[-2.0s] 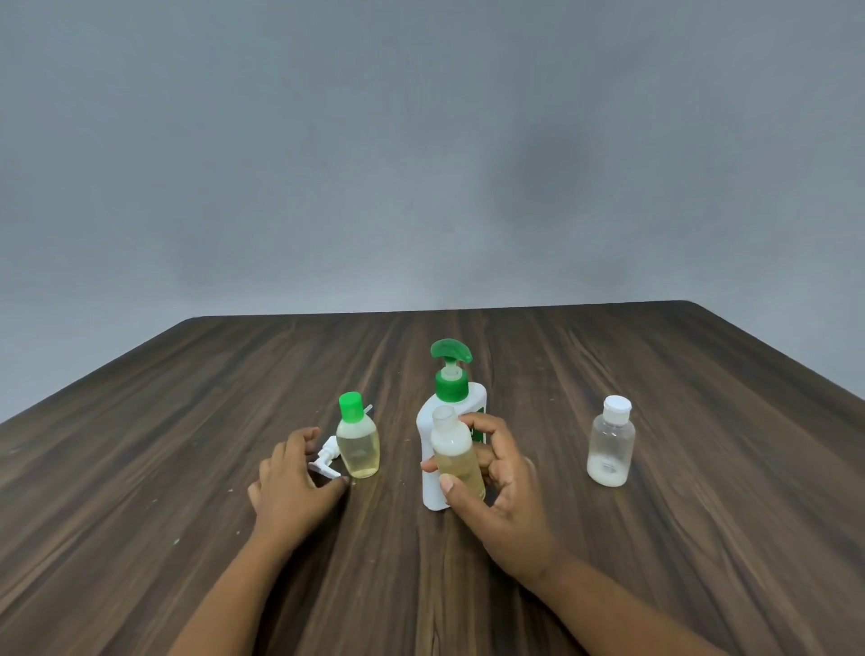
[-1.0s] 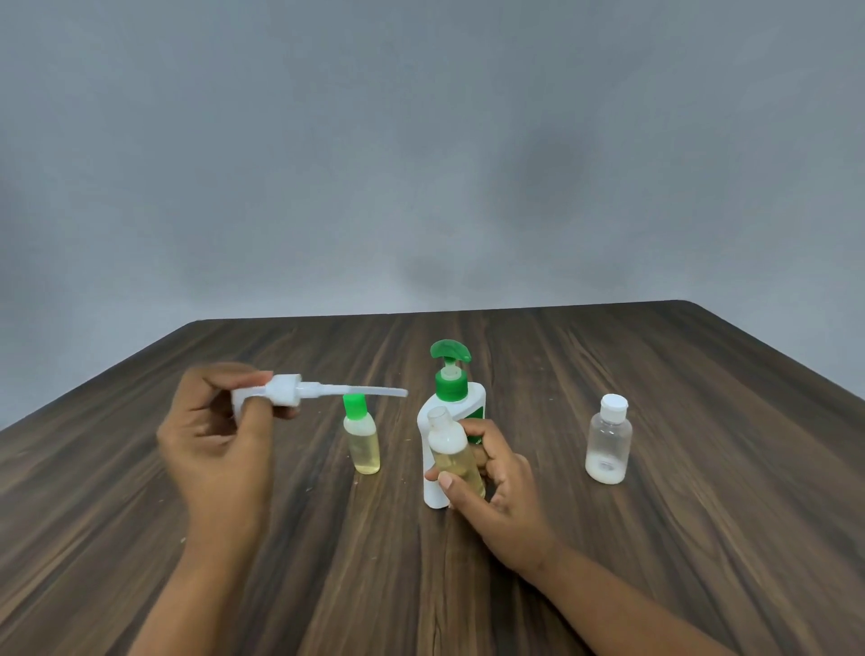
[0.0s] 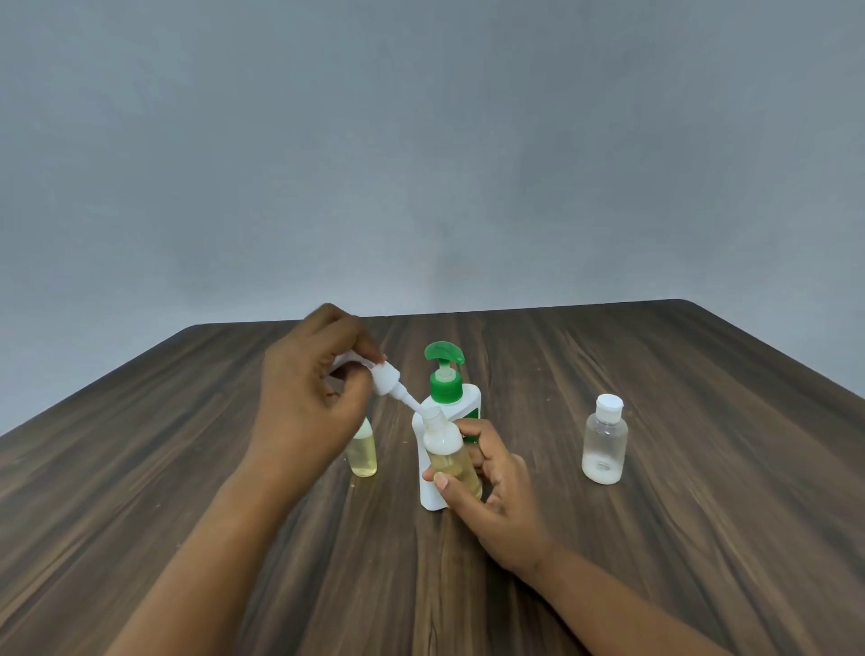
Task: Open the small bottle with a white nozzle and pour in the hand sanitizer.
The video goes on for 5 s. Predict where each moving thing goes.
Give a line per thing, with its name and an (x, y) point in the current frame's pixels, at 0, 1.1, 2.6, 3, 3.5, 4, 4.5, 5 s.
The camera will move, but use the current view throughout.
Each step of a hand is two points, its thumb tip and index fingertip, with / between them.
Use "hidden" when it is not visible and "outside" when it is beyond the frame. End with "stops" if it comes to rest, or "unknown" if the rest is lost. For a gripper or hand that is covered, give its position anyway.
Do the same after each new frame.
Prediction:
white pump nozzle with tube: (383, 377) (437, 399) (436, 402) (439, 400) (437, 408) (437, 407) (436, 405) (445, 408)
left hand: (349, 369)/(378, 364) (438, 402)/(413, 376) (421, 401)/(445, 389) (437, 402)/(421, 363) (456, 416)/(420, 408) (436, 405)/(426, 402) (436, 406)/(424, 403) (442, 409)/(440, 404)
right hand: (436, 470)/(439, 432) (440, 461)/(446, 419) (435, 465)/(448, 423) (435, 463)/(448, 419) (429, 476)/(456, 427) (441, 464)/(440, 451) (429, 473)/(438, 442) (432, 468)/(443, 438)

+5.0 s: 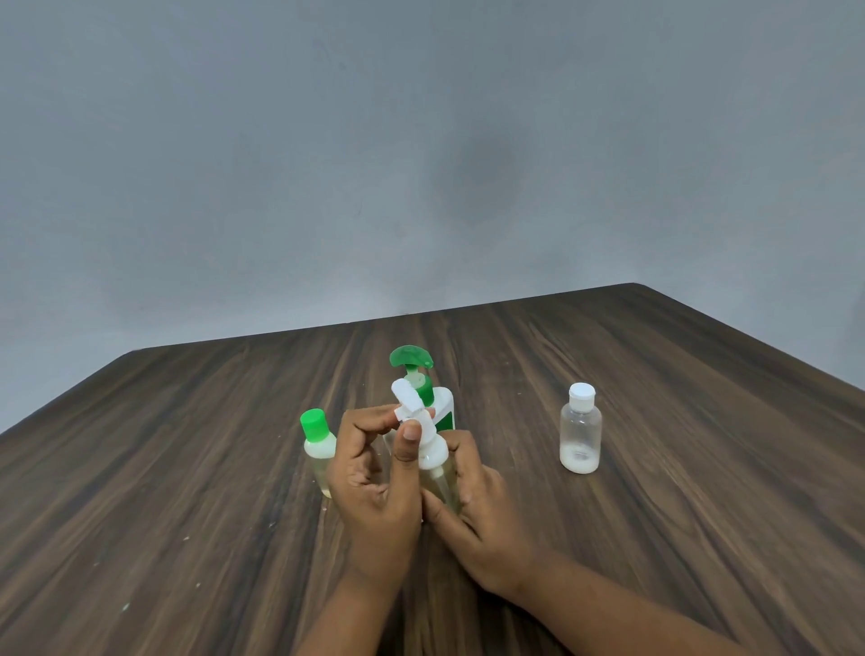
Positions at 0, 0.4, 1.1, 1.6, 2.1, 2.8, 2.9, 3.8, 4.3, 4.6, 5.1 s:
small bottle of yellowish liquid: (439, 479) (436, 476) (439, 475) (437, 480) (453, 462) (434, 480) (434, 482) (443, 475) (459, 472) (446, 479) (444, 492)
left hand: (414, 419)/(411, 414) (401, 418)/(390, 376) (417, 421)/(362, 373) (417, 420)/(401, 386) (431, 414)/(418, 412) (400, 404)/(432, 406) (390, 403)/(421, 406) (420, 407)/(425, 419) (455, 402)/(425, 405) (431, 414)/(428, 410) (435, 433)/(456, 420)
right hand: (409, 483)/(418, 448) (409, 480)/(416, 447) (416, 478)/(420, 448) (413, 476)/(409, 419) (420, 469)/(448, 443) (422, 464)/(413, 471) (433, 456)/(410, 477) (418, 478)/(421, 452) (425, 478)/(449, 456) (425, 484)/(439, 465) (444, 465)/(418, 430)

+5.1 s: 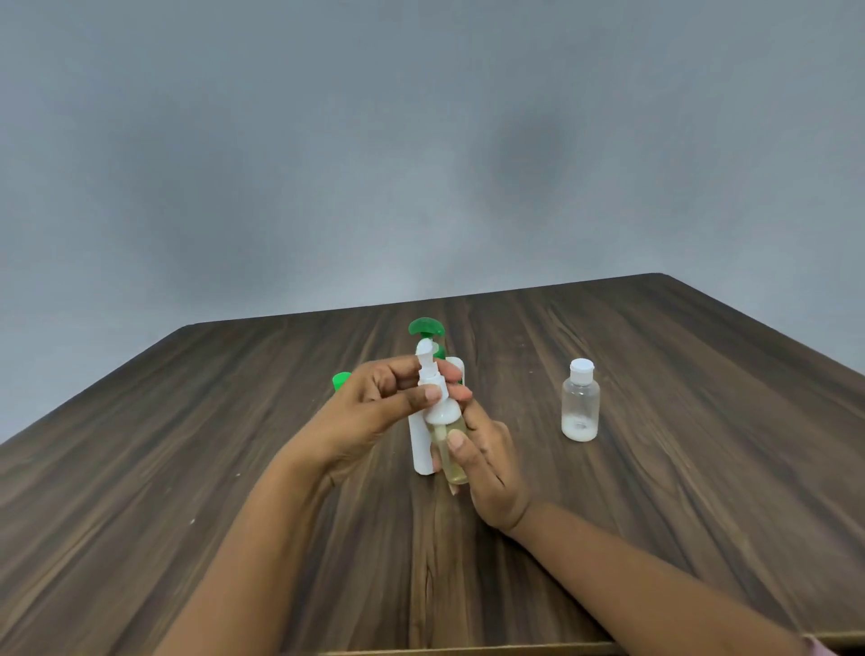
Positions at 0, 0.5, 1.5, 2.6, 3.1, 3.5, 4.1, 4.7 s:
small bottle of yellowish liquid: (449, 438) (467, 422) (452, 433) (456, 431) (452, 434) stops
white pump nozzle with tube: (431, 375) (450, 364) (441, 366) (446, 368) (441, 365) (436, 378) (444, 367) (440, 370)
left hand: (442, 387)/(461, 379) (475, 371)/(459, 360) (473, 389)/(438, 363) (460, 376)/(462, 355) (482, 385)/(437, 372) (462, 394)/(444, 381) (450, 375)/(435, 335) (467, 379)/(434, 346)
right hand: (449, 415)/(430, 388) (455, 410)/(449, 395) (450, 405)/(434, 392) (455, 399)/(436, 391) (450, 404)/(432, 384) (447, 419)/(433, 399) (454, 403)/(432, 389) (449, 406)/(430, 382)

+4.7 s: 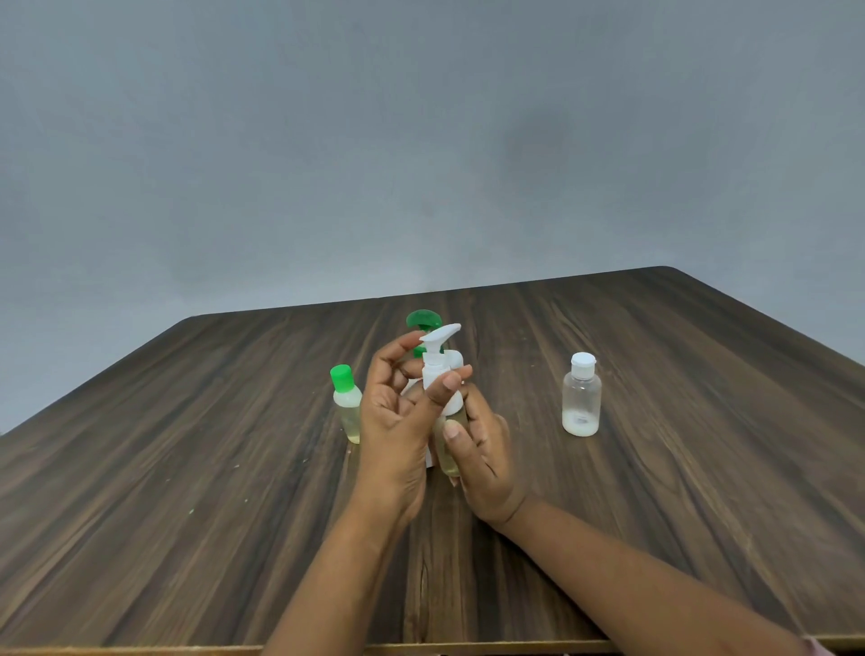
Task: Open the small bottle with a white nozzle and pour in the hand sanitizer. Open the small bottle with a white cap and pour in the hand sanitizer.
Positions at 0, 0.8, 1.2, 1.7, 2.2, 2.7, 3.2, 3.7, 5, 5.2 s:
small bottle of yellowish liquid: (449, 433) (451, 444) (432, 432) (427, 434) (428, 443) (303, 426) (314, 428) (301, 425) stops
white pump nozzle with tube: (437, 363) (440, 367) (420, 362) (414, 367) (412, 371) (278, 378) (297, 390) stops
small clear bottle of white liquid: (581, 402) (581, 402) (581, 402) (581, 402) (581, 402) (581, 402) (567, 389) (450, 431) (434, 420) (432, 424)
white bottle cap: (582, 364) (582, 364) (582, 364) (582, 364) (582, 364) (582, 364) (572, 358) (412, 404) (392, 430) (396, 439)
left hand: (464, 372)/(431, 338) (446, 374)/(461, 369) (424, 371)/(437, 358) (429, 373)/(428, 363) (417, 386)/(427, 368) (288, 384)/(289, 378) (314, 400)/(296, 384) (415, 436)/(422, 390) (396, 421)/(404, 415) (385, 415)/(392, 446)
right hand: (446, 399)/(428, 374) (452, 411)/(413, 400) (407, 433)/(424, 404) (405, 429)/(420, 406) (430, 415)/(404, 404) (573, 348)/(611, 330) (549, 387)/(584, 370) (435, 439)/(437, 390) (445, 407)/(417, 391) (427, 411)/(409, 397)

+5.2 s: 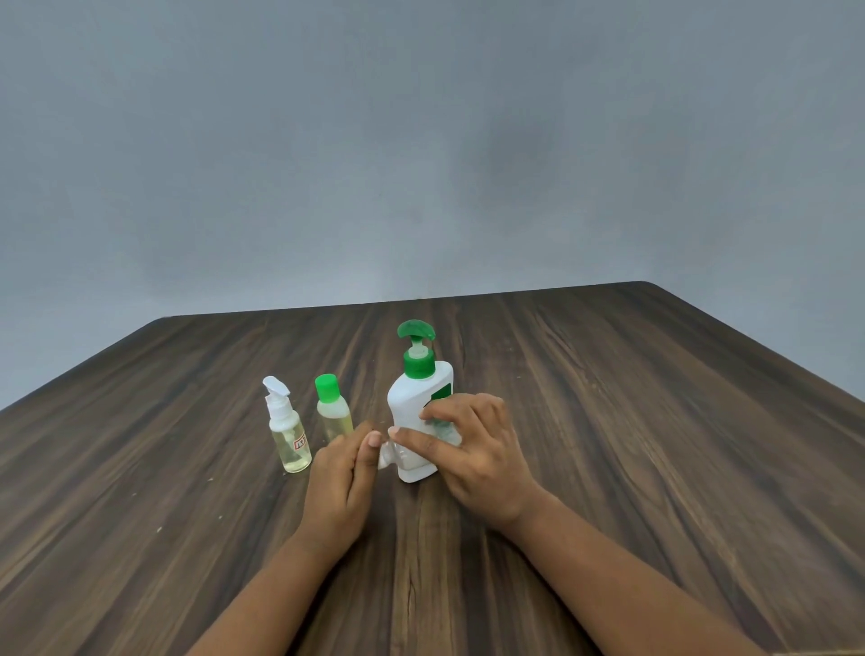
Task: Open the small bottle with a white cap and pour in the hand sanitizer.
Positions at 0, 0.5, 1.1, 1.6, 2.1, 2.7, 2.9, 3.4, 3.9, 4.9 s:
small clear bottle of white liquid: (426, 441) (438, 427) (457, 413) (464, 409) (469, 393) (469, 379) (469, 377) (471, 376) (470, 373) (474, 379)
white bottle cap: (385, 454) (387, 434) (350, 429) (350, 469) stops
left hand: (374, 429)/(379, 461) (390, 445)/(391, 426) (366, 432)/(346, 425) (369, 466)/(341, 466) (363, 353)/(365, 362) (437, 307)/(422, 317) (438, 310)/(422, 325) (434, 309)/(423, 326) (437, 312)/(423, 329) (435, 318)/(424, 334)
right hand: (417, 424)/(399, 410) (451, 418)/(423, 393) (434, 420)/(454, 372) (442, 415)/(460, 373) (457, 406)/(491, 375) (455, 401)/(481, 361) (454, 400)/(481, 360) (453, 400)/(482, 365) stops

